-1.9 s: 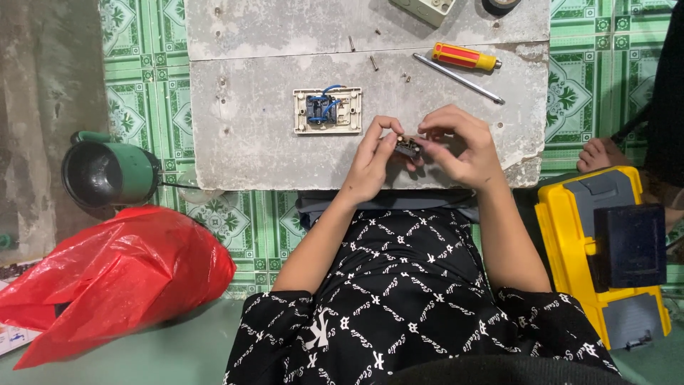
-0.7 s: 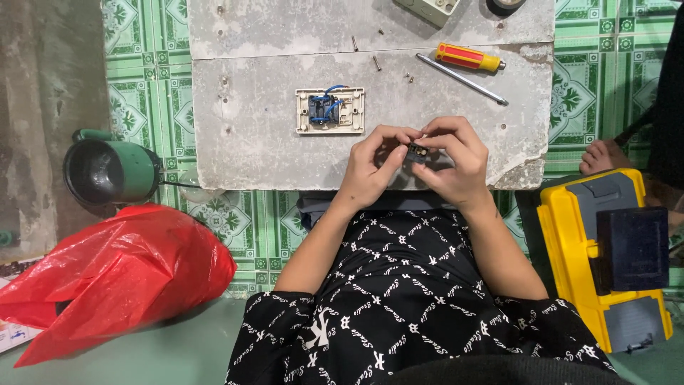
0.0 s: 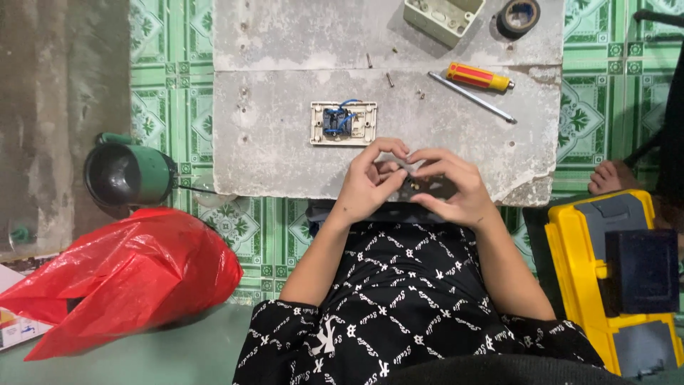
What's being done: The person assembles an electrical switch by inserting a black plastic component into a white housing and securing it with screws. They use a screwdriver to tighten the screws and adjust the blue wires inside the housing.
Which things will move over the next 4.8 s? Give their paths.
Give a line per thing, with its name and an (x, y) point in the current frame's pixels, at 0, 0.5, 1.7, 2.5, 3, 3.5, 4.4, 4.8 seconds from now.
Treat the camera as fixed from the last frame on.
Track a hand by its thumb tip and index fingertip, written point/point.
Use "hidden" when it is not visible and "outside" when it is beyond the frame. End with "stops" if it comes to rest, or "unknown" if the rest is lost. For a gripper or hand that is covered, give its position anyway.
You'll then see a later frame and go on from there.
white switch housing with blue wires: (343, 123) (343, 123) (370, 168) (375, 196) (378, 183) (384, 188) (374, 173) (360, 165)
black plastic switch component: (409, 184) (438, 174) (446, 139) (415, 159) (395, 158) (396, 158) (390, 157) (382, 158)
left hand: (403, 171)/(401, 158) (347, 169)/(328, 117) (359, 171)/(341, 106) (366, 182)/(341, 103) (367, 181)/(341, 106) (366, 190)/(345, 117) (368, 187)/(349, 131) (361, 184)/(348, 131)
right hand: (409, 193)/(413, 174) (438, 192)/(452, 176) (453, 153)/(451, 131) (412, 176)/(425, 160) (395, 176)/(407, 161) (392, 171)/(402, 161) (389, 167)/(399, 163) (382, 170)/(393, 166)

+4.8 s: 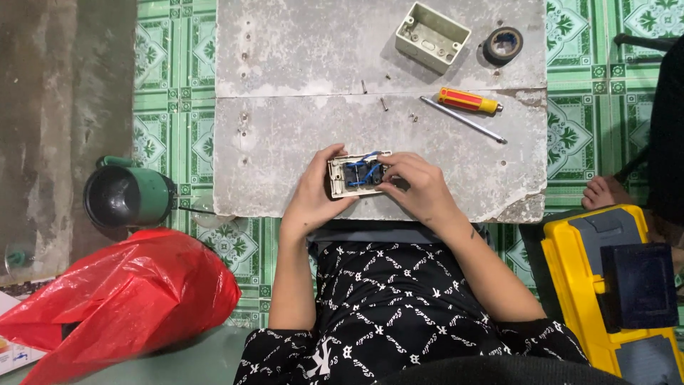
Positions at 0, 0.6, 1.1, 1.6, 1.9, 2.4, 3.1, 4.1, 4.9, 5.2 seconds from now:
small metal screw: (411, 114) (411, 114) (411, 114) (411, 114) (409, 118) (400, 126) (384, 156) (378, 157) (379, 158) hidden
left hand: (356, 199)/(342, 146) (379, 197)/(371, 139) (380, 192)/(366, 131) (380, 189)/(366, 135) (381, 191)/(367, 136) (383, 190)/(371, 139) stops
right hand: (377, 184)/(388, 180) (379, 184)/(387, 180) (380, 183)/(386, 176) (400, 154)/(396, 150) (414, 115)/(422, 112) (409, 126)/(406, 122) (394, 156)/(390, 155) (390, 162)/(385, 158) (392, 170)/(391, 165) (406, 167)/(403, 163)

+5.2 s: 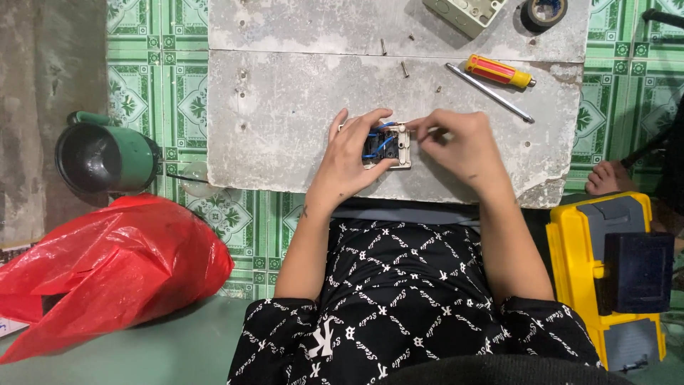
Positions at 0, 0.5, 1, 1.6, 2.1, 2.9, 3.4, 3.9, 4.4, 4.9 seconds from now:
metal screwdriver shaft: (489, 92) (486, 94) (507, 108) (448, 162) (434, 156) (421, 122) (417, 120) (414, 125) stops
right hand: (421, 142)/(420, 138) (512, 117)/(513, 109) (522, 121)/(525, 114) (471, 178)/(465, 170) (451, 173)/(447, 165) (401, 120)/(424, 116) (440, 95)/(420, 87) (426, 108)/(407, 102) (417, 102)/(405, 86) (406, 106)/(400, 100)

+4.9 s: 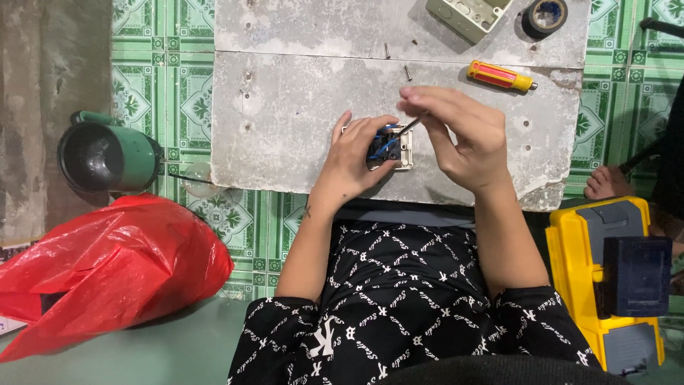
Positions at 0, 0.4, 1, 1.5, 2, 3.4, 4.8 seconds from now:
right hand: (406, 106)/(400, 100) (400, 122)/(415, 114) (415, 109)/(428, 101) (412, 110)/(413, 91) (401, 111)/(412, 86) (413, 114)/(413, 103) (404, 114)/(408, 106)

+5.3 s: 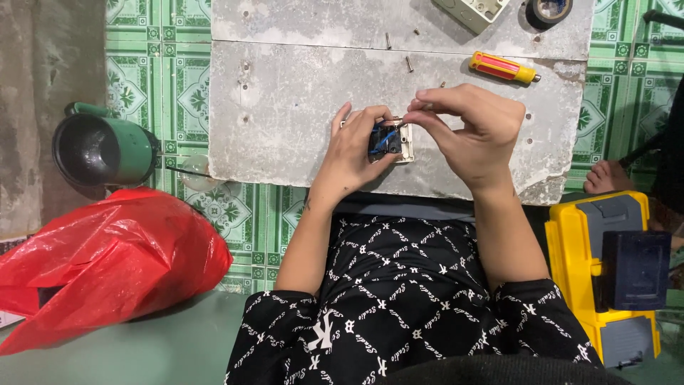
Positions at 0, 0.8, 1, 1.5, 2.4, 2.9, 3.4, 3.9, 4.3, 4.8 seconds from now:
right hand: (405, 105)/(417, 97) (406, 109)/(419, 107) (407, 104)/(410, 84) (413, 108)/(416, 101) (406, 113)/(413, 74) (411, 108)/(409, 98) (414, 106)/(417, 85) (412, 107)/(410, 107) (415, 99)/(402, 95) (422, 109)/(411, 86)

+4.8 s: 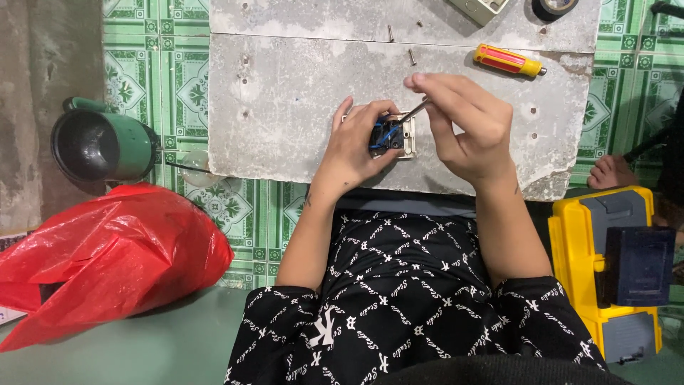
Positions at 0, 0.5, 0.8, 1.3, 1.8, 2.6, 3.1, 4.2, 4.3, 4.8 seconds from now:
white switch housing with blue wires: (386, 136) (385, 135) (386, 135) (385, 135) (382, 140) (381, 129) (386, 124) (391, 120) stops
metal screwdriver shaft: (414, 112) (413, 115) (410, 119) (467, 104) (514, 108) (497, 99) (506, 102) stops
left hand: (398, 155)/(396, 110) (396, 156)/(397, 113) (395, 156)/(397, 112) (399, 158)/(394, 110) (401, 166)/(390, 104) (367, 148)/(356, 107) (385, 151)/(378, 118) (383, 151)/(377, 136) stops
right hand: (426, 104)/(415, 80) (420, 103)/(414, 91) (422, 99)/(415, 106) (483, 86)/(500, 78) (559, 112)/(574, 113) (515, 118)/(519, 111) (461, 122)/(458, 121) (388, 137)/(382, 132) (386, 137)/(380, 130) (386, 132)/(382, 124)

